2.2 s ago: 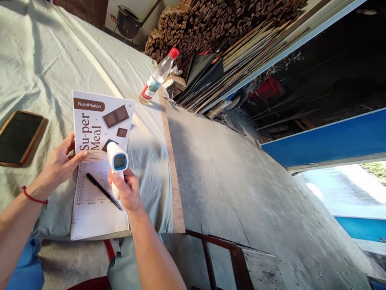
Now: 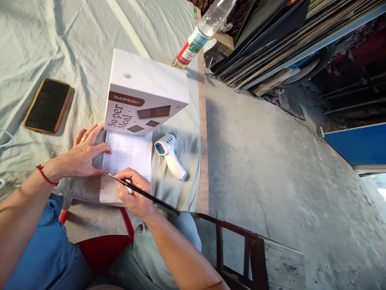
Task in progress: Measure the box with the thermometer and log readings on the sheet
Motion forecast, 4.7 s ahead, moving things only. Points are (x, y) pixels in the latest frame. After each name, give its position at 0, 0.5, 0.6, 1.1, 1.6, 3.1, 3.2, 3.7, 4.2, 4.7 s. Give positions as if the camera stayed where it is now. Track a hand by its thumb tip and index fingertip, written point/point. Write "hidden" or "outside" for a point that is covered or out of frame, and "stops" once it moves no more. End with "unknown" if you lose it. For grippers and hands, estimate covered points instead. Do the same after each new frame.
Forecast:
white Super Meal box: (145, 93) (145, 93) (145, 93) (145, 93) (145, 93) (145, 93) (145, 93) (145, 93) (141, 90) (144, 81)
white and blue infrared thermometer: (170, 155) (170, 155) (170, 155) (170, 155) (170, 155) (170, 155) (170, 155) (170, 155) (166, 146) (162, 138)
black pen: (145, 194) (128, 188) (126, 189) (128, 189) (128, 190) (135, 188) (134, 189) (146, 162) (135, 161) (135, 161)
left hand: (105, 171)/(108, 156) (102, 177)/(109, 155) (102, 177)/(109, 155) (102, 177)/(108, 155) (104, 177)/(108, 156) (102, 176)/(109, 155) (102, 177)/(109, 155) (101, 163)/(102, 151) (123, 122)/(116, 99) (130, 108)/(121, 101)
right hand: (119, 183)/(115, 180) (109, 179)/(106, 182) (109, 178)/(106, 183) (110, 179)/(107, 182) (111, 180)/(108, 182) (117, 178)/(113, 180) (116, 178)/(113, 181) (136, 169)/(133, 173) (149, 157)/(161, 147) (169, 147)/(154, 155)

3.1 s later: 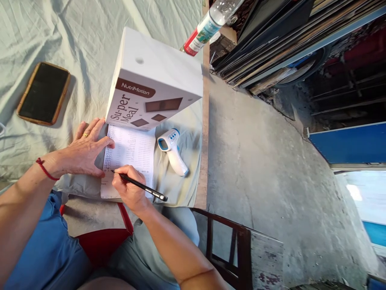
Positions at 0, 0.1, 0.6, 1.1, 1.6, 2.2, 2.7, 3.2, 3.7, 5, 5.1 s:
white Super Meal box: (153, 81) (153, 81) (153, 81) (151, 78) (156, 67) (156, 67) (162, 62) (163, 62) (152, 76) (155, 79) (155, 79)
white and blue infrared thermometer: (172, 151) (172, 151) (172, 151) (169, 142) (168, 133) (158, 127) (160, 128) (161, 130) (164, 148) stops
black pen: (139, 184) (138, 185) (153, 157) (140, 156) (140, 156) (140, 156) (140, 156) (140, 156) (140, 156) (131, 189) (132, 188)
left hand: (102, 172)/(110, 150) (102, 172)/(110, 150) (102, 158)/(102, 145) (128, 114)/(120, 88) (137, 99)/(125, 91) (131, 104)/(129, 92) (137, 104)/(132, 94) (136, 104)/(124, 79) (117, 116)/(110, 99) (105, 164)/(106, 151) (106, 162)/(106, 150)
right hand: (119, 173)/(115, 176) (118, 174)/(114, 177) (140, 165)/(137, 169) (151, 152)/(164, 142) (178, 142)/(159, 151) (156, 134)/(148, 142) (155, 136)/(147, 138) (153, 145)/(157, 130) (144, 160)/(147, 155) (110, 177)/(110, 181) (110, 177)/(110, 180)

